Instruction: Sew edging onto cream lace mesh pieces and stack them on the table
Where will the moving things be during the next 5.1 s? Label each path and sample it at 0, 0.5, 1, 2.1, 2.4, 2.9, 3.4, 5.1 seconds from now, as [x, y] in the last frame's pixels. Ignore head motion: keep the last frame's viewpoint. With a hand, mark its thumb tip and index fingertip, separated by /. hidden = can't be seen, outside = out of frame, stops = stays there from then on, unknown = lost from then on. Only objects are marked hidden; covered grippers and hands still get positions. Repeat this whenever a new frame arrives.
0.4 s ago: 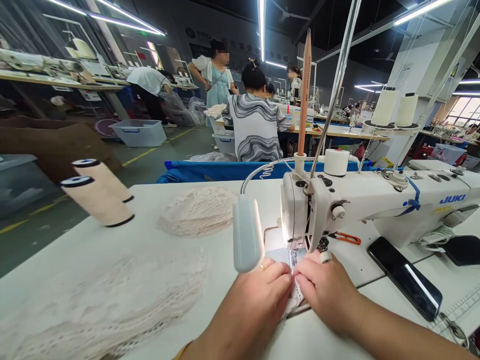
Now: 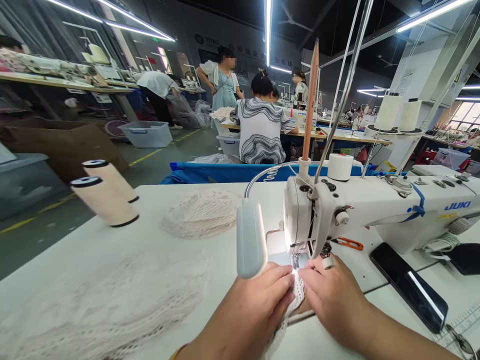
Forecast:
cream lace mesh piece with edging: [296, 293] [296, 291] [293, 289] [288, 274] [286, 279] [285, 276] [287, 275] [286, 255]
left hand: [288, 284]/[290, 302] [287, 282]/[299, 291] [289, 314]/[291, 305] [279, 275]/[286, 290] [290, 279]/[287, 294] [294, 273]/[289, 293] [283, 301]/[295, 319] [283, 278]/[293, 284]
right hand: [311, 281]/[306, 291] [311, 278]/[306, 288] [315, 280]/[305, 283] [303, 270]/[299, 283] [301, 271]/[296, 286] [300, 270]/[296, 284] [303, 299]/[308, 310] [312, 282]/[301, 286]

